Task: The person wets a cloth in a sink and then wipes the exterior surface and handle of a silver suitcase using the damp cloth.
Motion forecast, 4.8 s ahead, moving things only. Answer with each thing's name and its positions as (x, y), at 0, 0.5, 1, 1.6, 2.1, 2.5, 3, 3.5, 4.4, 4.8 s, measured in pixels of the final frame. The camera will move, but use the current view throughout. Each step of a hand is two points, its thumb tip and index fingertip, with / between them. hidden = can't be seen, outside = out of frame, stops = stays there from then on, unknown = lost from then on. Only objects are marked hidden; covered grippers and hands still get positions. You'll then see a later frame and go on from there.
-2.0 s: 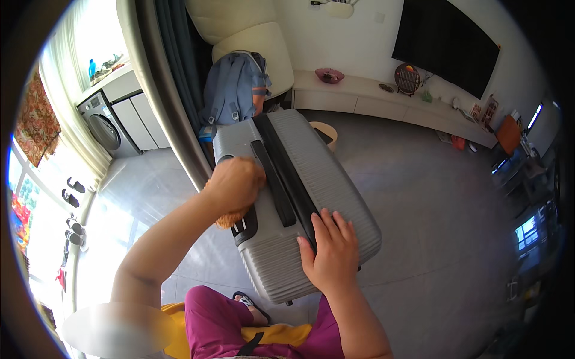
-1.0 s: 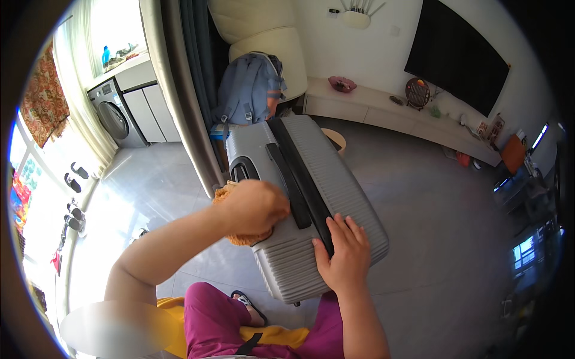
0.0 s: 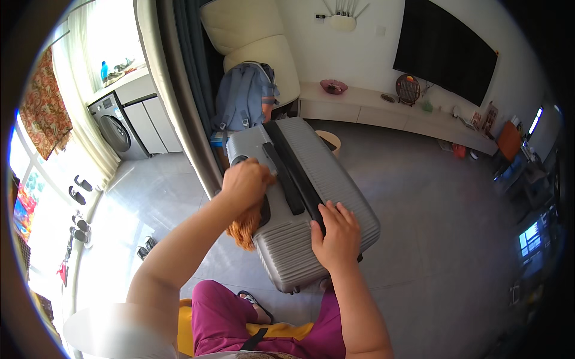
silver ribbed suitcase: (299, 199) (298, 195) (294, 198) (286, 202) (286, 202) (296, 200) stops
orange cloth: (246, 220) (251, 213) (259, 256) (264, 270) (246, 256) (262, 202) (270, 224) (272, 219) (278, 227) (261, 213)
left hand: (267, 180)/(269, 179) (268, 181)/(268, 180) (294, 246)/(297, 243) (237, 244)/(259, 227) (239, 247)/(237, 223) (285, 212)/(285, 200) (286, 209)/(285, 199) (300, 218)/(292, 206) (284, 223)/(292, 214) (277, 214)/(283, 203)
right hand: (315, 222)/(323, 206) (313, 220)/(322, 204) (318, 215)/(323, 201) (271, 262)/(270, 244) (265, 246)/(264, 235) (322, 211)/(331, 196) (322, 213)/(331, 201) stops

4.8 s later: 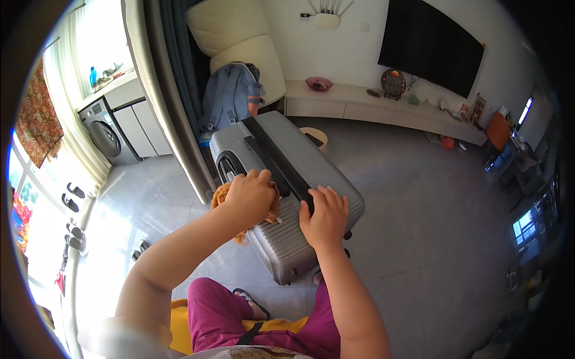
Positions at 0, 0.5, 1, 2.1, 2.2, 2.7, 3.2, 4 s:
orange cloth: (248, 206) (258, 207) (259, 230) (208, 293) (215, 293) (222, 249) (257, 242) (252, 218)
left hand: (264, 206)/(269, 195) (284, 211)/(293, 199) (267, 217)/(276, 207) (197, 283)/(247, 279) (209, 285)/(255, 282) (227, 235)/(251, 216) (264, 236)/(266, 232) (290, 214)/(290, 211)
right hand: (306, 203)/(313, 192) (309, 204)/(312, 193) (292, 215)/(313, 189) (304, 266)/(309, 255) (287, 265)/(287, 256) (397, 202)/(407, 199) (313, 202)/(321, 190) unknown

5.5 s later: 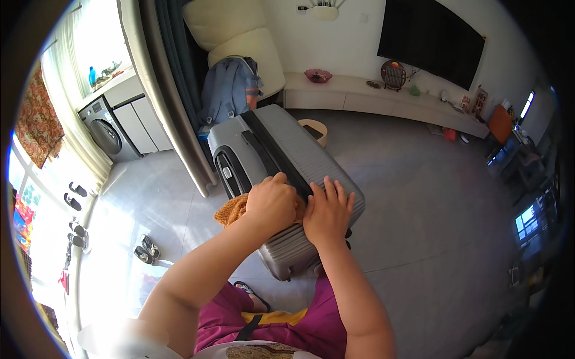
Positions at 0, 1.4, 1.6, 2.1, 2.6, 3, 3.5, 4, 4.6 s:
orange cloth: (252, 210) (247, 216) (252, 229) (254, 227) (229, 248) (248, 246) (339, 198) (304, 202) (284, 236)
left hand: (291, 203)/(291, 203) (282, 207)/(282, 208) (272, 217)/(271, 217) (274, 217)/(272, 216) (249, 226)/(248, 226) (239, 210)/(261, 203) (264, 193)/(262, 172) (269, 201)/(272, 182) (257, 211)/(268, 191)

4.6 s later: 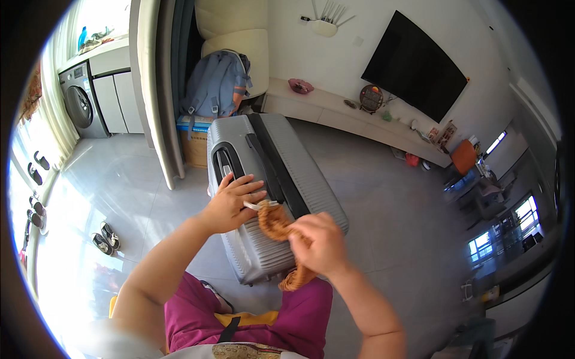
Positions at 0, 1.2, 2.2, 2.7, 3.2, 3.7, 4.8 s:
silver ribbed suitcase: (271, 193) (262, 192) (282, 205) (288, 197) (291, 192) (301, 193) (292, 186)
orange cloth: (286, 237) (292, 196) (322, 200) (298, 229) (321, 214) (364, 178) (319, 206)
left hand: (251, 211)/(263, 193) (242, 201)/(243, 164) (256, 212)/(257, 187) (267, 195)/(269, 177) (271, 195)/(266, 174) (291, 200)/(273, 172) (260, 181)/(251, 156)
right hand: (297, 232)/(297, 225) (261, 218)/(260, 213) (314, 198)/(315, 195) (288, 232)/(288, 223) (287, 223)/(288, 217) (361, 185)/(363, 183) (301, 205)/(311, 198)

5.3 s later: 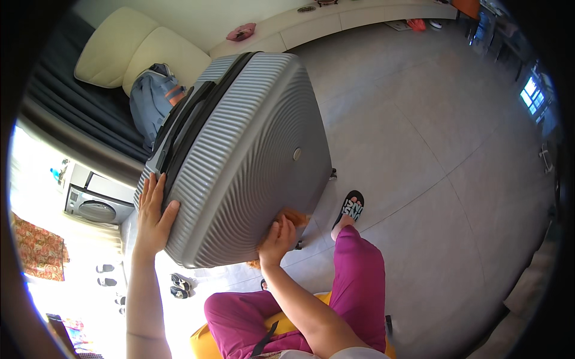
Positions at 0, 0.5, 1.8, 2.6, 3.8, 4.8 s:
silver ribbed suitcase: (236, 164) (229, 168) hidden (193, 186) (196, 187) (218, 182)
orange cloth: (284, 228) (266, 238) (226, 212) (192, 235) (267, 142) (273, 241)
right hand: (272, 224)/(278, 216) (249, 242)/(257, 231) (217, 246)/(218, 231) (186, 250)/(178, 240) (250, 159)/(255, 156) (286, 219)/(286, 216)

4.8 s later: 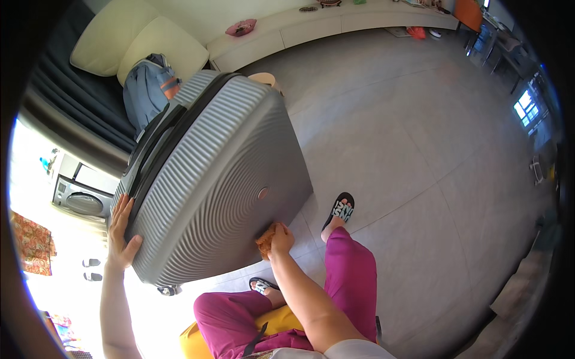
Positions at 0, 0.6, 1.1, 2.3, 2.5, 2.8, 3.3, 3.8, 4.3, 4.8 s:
silver ribbed suitcase: (216, 180) (224, 172) (221, 170) (211, 171) (189, 181) (175, 190) (167, 225) (173, 222) stops
orange cloth: (267, 241) (296, 188) (293, 202) (239, 244) (237, 211) (270, 183) (306, 218) (234, 221) (198, 233) (208, 242)
left hand: (139, 235)/(129, 201) (215, 230)/(178, 162) (203, 224)/(170, 166) (199, 213)/(180, 155) (200, 225)/(183, 165) (206, 216)/(191, 163) (191, 266)/(187, 228) (158, 255)/(134, 226) (158, 253)/(141, 224) (188, 275)/(158, 248)
right hand: (280, 218)/(279, 216) (281, 192)/(286, 186) (287, 198)/(287, 197) (221, 240)/(226, 233) (235, 195)/(243, 187) (250, 192)/(261, 181) (313, 198)/(320, 189) (229, 219)/(226, 209) (169, 228)/(172, 225) (174, 246)/(176, 244)

